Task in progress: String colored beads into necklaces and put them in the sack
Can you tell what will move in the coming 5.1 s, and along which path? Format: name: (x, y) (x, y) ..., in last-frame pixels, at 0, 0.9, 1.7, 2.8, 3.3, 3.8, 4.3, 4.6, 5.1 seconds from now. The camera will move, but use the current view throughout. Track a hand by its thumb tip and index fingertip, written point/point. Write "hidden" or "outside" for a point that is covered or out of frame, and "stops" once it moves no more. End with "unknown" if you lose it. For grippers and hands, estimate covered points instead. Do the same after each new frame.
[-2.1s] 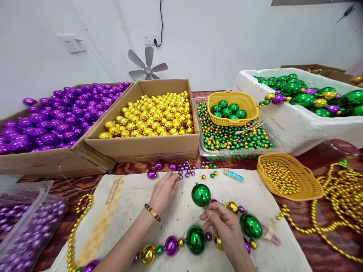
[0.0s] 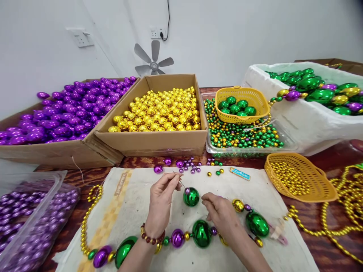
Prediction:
large round green bead: (191, 197) (210, 185) stops
medium gold bead: hidden hidden (170, 126) (195, 199) (210, 199) (194, 199) (168, 182) (159, 172) (161, 172)
long threading needle: (183, 184) (200, 165) (225, 152) (222, 155) (228, 157) (230, 155) (189, 177) (183, 194) (183, 193)
left hand: (178, 178)/(181, 174) (166, 114)/(158, 118) (173, 127)/(171, 117) (197, 199)/(202, 188) (214, 199)/(219, 184) (196, 200)/(202, 186) (165, 181)/(168, 173) (155, 171)/(158, 169) (158, 174)/(161, 166)
right hand: (206, 199)/(201, 204) (202, 186)/(198, 197) (222, 174)/(216, 171) (210, 169)/(210, 169) (208, 175)/(208, 175) (213, 172)/(212, 174) (199, 197)/(194, 196) (197, 211)/(194, 217) (196, 209)/(192, 214)

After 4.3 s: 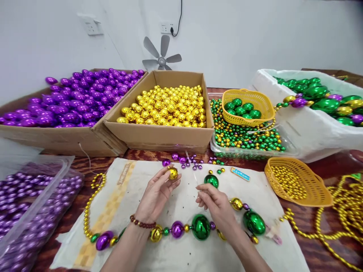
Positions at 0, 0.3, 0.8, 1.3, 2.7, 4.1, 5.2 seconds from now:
medium gold bead: (173, 175) (165, 165) (168, 165) (174, 169) (212, 192) (196, 191) (200, 188)
small green bead: hidden hidden hidden hidden hidden (175, 160) (193, 178)
long threading needle: (193, 172) (187, 188) (186, 187) (185, 185) (210, 176) (187, 177) (196, 182)
left hand: (171, 174)/(173, 167) (162, 164)/(165, 162) (165, 166)/(168, 159) (169, 172)/(170, 159) (224, 166)/(223, 165) (177, 163)/(177, 154) (169, 163)/(167, 158)
right hand: (202, 192)/(197, 191) (199, 205)/(196, 210) (198, 203)/(194, 207) (197, 199)/(193, 204) (215, 201)/(209, 205) (205, 201)/(199, 202) (207, 197)/(202, 201)

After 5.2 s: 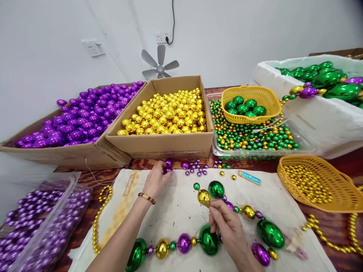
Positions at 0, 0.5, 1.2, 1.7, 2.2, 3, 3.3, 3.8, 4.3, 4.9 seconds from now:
medium gold bead: (204, 197) (202, 201) (197, 204) (196, 204) (194, 205) (196, 203) (195, 200) (198, 200) (209, 204) (206, 201)
small green bead: (196, 187) (195, 189) (190, 193) (189, 192) (186, 195) (188, 191) (188, 190) (192, 189) (195, 189) (199, 190)
medium purple bead: (167, 171) (175, 172) (173, 168) (173, 168) (170, 167) (172, 168) (175, 169) (186, 179) (196, 190) (192, 180)
small gold bead: (222, 174) (222, 174) (222, 174) (222, 174) (222, 174) (222, 174) (222, 174) (222, 174) (223, 171) (188, 165)
long threading needle: (199, 190) (197, 192) (192, 197) (191, 196) (188, 198) (191, 195) (191, 194) (193, 192) (196, 192) (200, 193)
left hand: (172, 171)/(169, 166) (171, 170)/(174, 164) (168, 168)/(172, 161) (168, 168)/(172, 161) (167, 167)/(170, 162) (169, 169)/(171, 162) (171, 170)/(173, 160) (181, 181)/(183, 169) (220, 172)/(223, 174) (188, 164)/(193, 160)
right hand: (212, 208)/(208, 211) (209, 213)/(205, 217) (205, 217)/(202, 221) (205, 217)/(202, 222) (203, 217)/(201, 223) (205, 215)/(202, 221) (204, 210)/(200, 216) (204, 209)/(201, 211) (213, 208)/(211, 213) (212, 208)/(211, 218)

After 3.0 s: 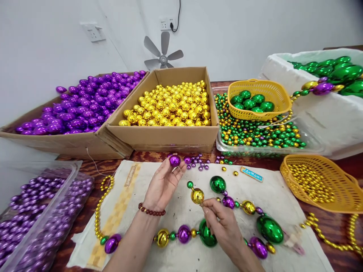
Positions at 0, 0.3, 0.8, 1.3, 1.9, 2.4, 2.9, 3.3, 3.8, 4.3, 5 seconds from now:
medium gold bead: (197, 196) (197, 193) (199, 193) (208, 198) (206, 194) (198, 198) (196, 195) (190, 195) (192, 198) (203, 193) hidden
small green bead: (190, 184) (190, 183) (194, 182) (197, 183) (200, 183) (189, 188) (188, 185) (185, 184) hidden hidden hidden
medium purple bead: (175, 161) (177, 162) (189, 172) (198, 183) (194, 174) (182, 180) (182, 176) (183, 175) (194, 181) (194, 182) (216, 187)
small gold bead: (223, 169) (223, 169) (223, 169) (226, 166) (191, 159) (170, 163) (176, 166) (180, 165) hidden hidden hidden
long threading needle: (192, 188) (192, 187) (195, 185) (198, 186) (202, 186) (192, 192) (190, 189) (195, 177) (201, 161) (207, 144) (226, 130)
left hand: (171, 161)/(174, 155) (174, 163)/(176, 153) (184, 173)/(186, 162) (223, 167)/(226, 169) (192, 157)/(197, 153) (168, 161)/(171, 160) (173, 165)/(175, 160) (179, 163)/(182, 160) (195, 170)/(195, 164) (199, 169)/(202, 171) (226, 169)/(229, 174)
right hand: (206, 208)/(203, 213) (205, 204)/(201, 208) (205, 202)/(202, 204) (215, 202)/(212, 207) (214, 202)/(212, 211) (206, 205)/(206, 214) (203, 202)/(202, 210) (198, 199)/(195, 204) (195, 164)/(194, 168) (201, 157)/(199, 158) (232, 145)/(227, 150)

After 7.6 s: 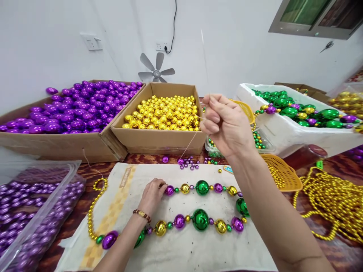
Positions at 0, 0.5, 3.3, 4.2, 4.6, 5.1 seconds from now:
large oval green bead: hidden hidden (197, 118) (149, 164) (146, 158) (146, 157)
long threading needle: (205, 62) (181, 135) hidden (168, 178) stops
left hand: (168, 185)/(169, 189) (176, 161)/(178, 163) (192, 108)/(198, 106) (142, 158)/(150, 154) (139, 153)/(149, 153) (139, 153)/(148, 152)
right hand: (203, 101)/(202, 107) (184, 144)/(183, 148) unknown

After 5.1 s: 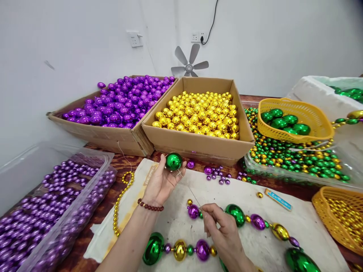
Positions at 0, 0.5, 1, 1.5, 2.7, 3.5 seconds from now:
large oval green bead: (174, 162) (173, 161) (189, 177) (198, 189) (198, 192) (195, 184)
small purple bead: hidden hidden hidden hidden (174, 163) (188, 172)
long threading needle: (193, 193) (192, 192) (192, 188) (186, 165) (187, 179) (189, 175)
left hand: (166, 156)/(176, 156) (166, 157)/(174, 154) (180, 172)/(184, 161) (198, 172)/(202, 170) (173, 162)/(176, 159) (187, 169)/(193, 165)
right hand: (204, 212)/(200, 215) (202, 211)/(198, 214) (198, 201)/(193, 198) (207, 202)/(202, 205) (210, 203)/(208, 212) (204, 191)/(202, 197)

